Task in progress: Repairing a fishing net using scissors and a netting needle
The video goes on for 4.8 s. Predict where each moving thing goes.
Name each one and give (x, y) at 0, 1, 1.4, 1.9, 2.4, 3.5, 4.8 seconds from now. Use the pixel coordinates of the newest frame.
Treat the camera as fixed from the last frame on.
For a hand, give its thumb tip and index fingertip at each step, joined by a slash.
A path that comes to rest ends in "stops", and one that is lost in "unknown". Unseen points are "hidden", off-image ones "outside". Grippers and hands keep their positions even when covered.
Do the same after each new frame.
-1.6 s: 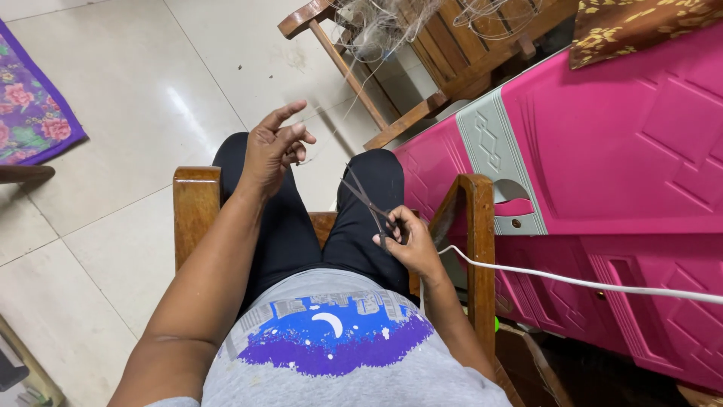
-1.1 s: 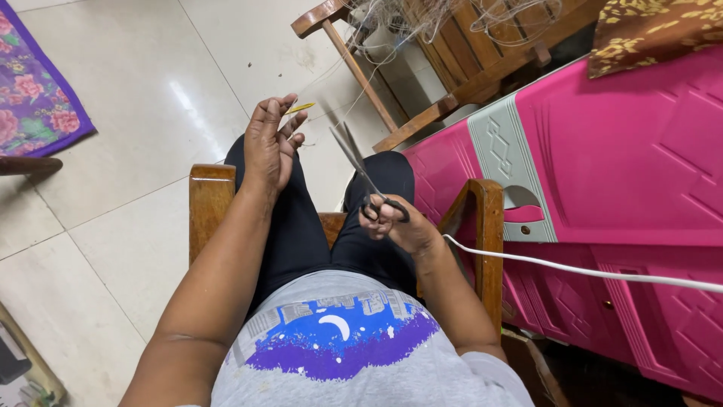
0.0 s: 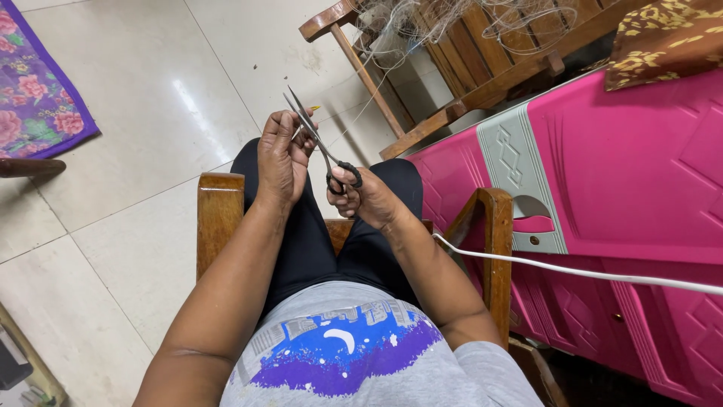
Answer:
black-handled metal scissors: (324, 151) (353, 160) (357, 186) (354, 182) (349, 179) (355, 195) (360, 198)
tangled translucent fishing net: (420, 23) (422, 23) (422, 28) (421, 31) (422, 32) (412, 41) (410, 49)
left hand: (287, 114)/(292, 117) (314, 130)/(301, 101) (317, 130)/(315, 105) (324, 138)/(326, 114) (325, 144)/(331, 115) (323, 133)/(331, 120) (326, 131)/(333, 124)
right hand: (332, 167)/(334, 189) (351, 179)/(358, 194) (362, 212)/(356, 230) (365, 203)/(356, 227) (356, 191)/(349, 216) (359, 216)/(355, 237) (367, 230)/(380, 241)

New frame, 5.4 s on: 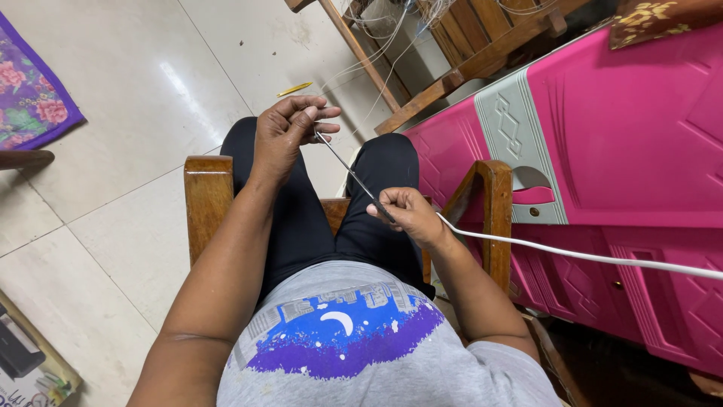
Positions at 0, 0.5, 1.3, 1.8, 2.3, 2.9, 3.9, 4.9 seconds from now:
black-handled metal scissors: (354, 176) (359, 172) (356, 171) (397, 156) (367, 94) (404, 120) (358, 132) (362, 169)
tangled translucent fishing net: (401, 14) (400, 12) (401, 15) (399, 11) (402, 16) (391, 9) (376, 21) (373, 18)
left hand: (316, 107)/(323, 101) (315, 106)/(323, 101) (318, 109)/(326, 103) (322, 113)/(325, 104) (336, 123)/(334, 108) (302, 100)/(307, 98) (328, 126)/(301, 108) (312, 125)/(294, 100)
right hand: (367, 210)/(384, 216) (369, 208)/(384, 213) (370, 205)/(383, 210) (386, 194)/(389, 200) (351, 130)/(337, 121) (388, 151)/(381, 168) (348, 169)/(339, 167) (366, 203)/(378, 206)

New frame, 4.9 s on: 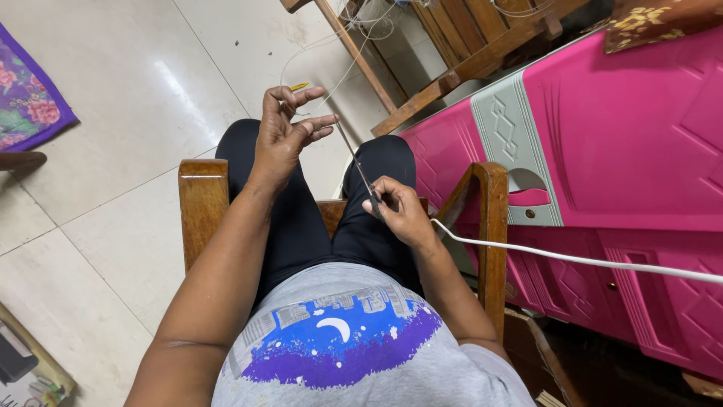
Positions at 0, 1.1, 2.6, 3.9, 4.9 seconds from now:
black-handled metal scissors: (360, 170) (317, 76) (340, 104) (310, 151) (292, 134)
tangled translucent fishing net: (371, 18) (379, 12) (368, 42) (352, 16) (360, 6)
left hand: (309, 126)/(292, 101) (286, 119)/(308, 106) (316, 120)/(305, 107) (254, 94)/(259, 101) (251, 93)/(254, 102)
right hand: (364, 204)/(376, 206) (313, 112)/(324, 110) (323, 136)/(329, 136) (330, 187)/(337, 195) (302, 162)/(315, 171)

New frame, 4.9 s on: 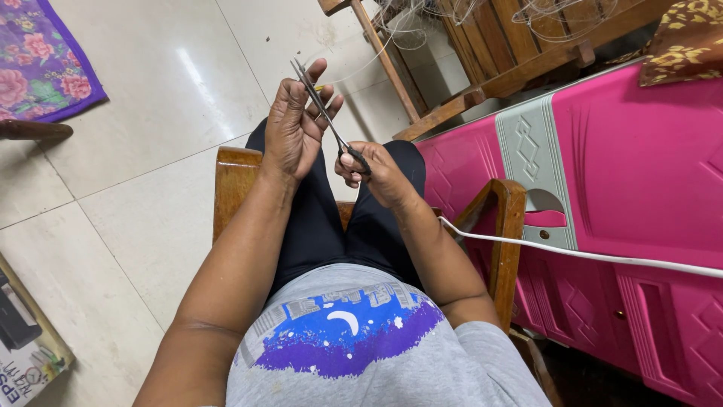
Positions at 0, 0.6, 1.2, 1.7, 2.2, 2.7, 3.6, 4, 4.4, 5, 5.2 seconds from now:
black-handled metal scissors: (333, 129) (334, 123) (335, 121) (410, 101) (424, 120) (431, 153) (427, 217) hidden hidden hidden hidden
tangled translucent fishing net: (416, 14) (418, 15) (419, 17) (430, 22) (424, 27) (438, 38) (457, 3) outside outside (511, 2) (518, 7)
left hand: (299, 86)/(301, 95) (302, 89)/(307, 96) (304, 89)/(312, 93) (344, 115)/(340, 123) (378, 152)/(357, 164) (389, 150)/(377, 153) (325, 105)/(329, 112) (316, 105)/(321, 118) (349, 132)/(350, 142) (377, 155)/(379, 159) (411, 97)/(409, 96)
right hand: (340, 157)/(350, 167) (345, 156)/(352, 167) (343, 154)/(348, 167) (391, 141)/(385, 140) (410, 158)/(405, 169) (417, 179)/(425, 181) (417, 233)/(420, 234) (413, 171)/(414, 165) (425, 64)/(432, 44) (445, 106)/(434, 102) (446, 130)/(432, 128)

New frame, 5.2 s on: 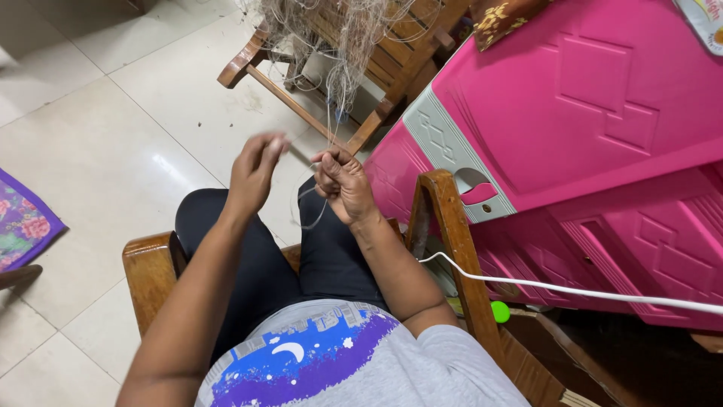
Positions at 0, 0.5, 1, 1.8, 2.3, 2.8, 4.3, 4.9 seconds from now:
tangled translucent fishing net: (333, 36) (325, 26) (357, 16) (329, 34) (345, 39) (346, 30) (347, 2) (347, 6)
left hand: (281, 140)/(286, 138) (279, 94)/(287, 93) (201, 95)/(211, 90) (237, 117)/(246, 111) (231, 113)/(237, 110) (208, 103)/(215, 100) (186, 102)/(187, 98) (296, 142)/(305, 135)
right hand: (327, 155)/(314, 158) (379, 142)/(362, 137) (484, 128)/(466, 113) (292, 131)/(265, 106) (312, 131)/(309, 132) (342, 123)/(338, 127) (391, 138)/(386, 139) (318, 140)/(317, 140)

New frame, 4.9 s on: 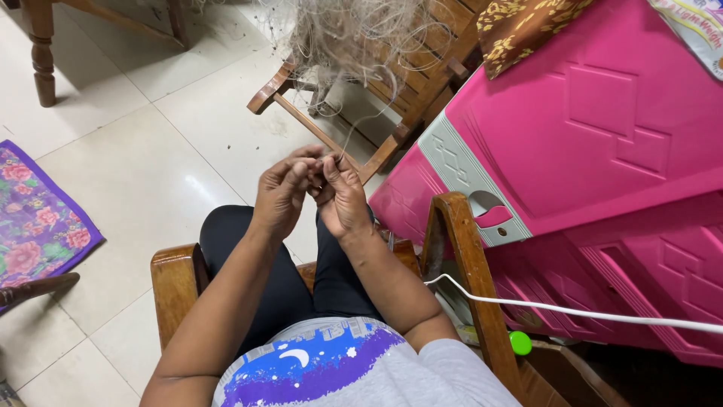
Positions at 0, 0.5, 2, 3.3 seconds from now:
tangled translucent fishing net: (356, 40) (360, 41) (382, 82) (378, 81)
left hand: (306, 161)/(315, 155) (204, 151)/(213, 148) (226, 106)/(230, 106) (387, 184)/(384, 184)
right hand: (328, 160)/(327, 160) (412, 127)/(406, 123) (434, 171)/(432, 170) (442, 184)/(440, 184)

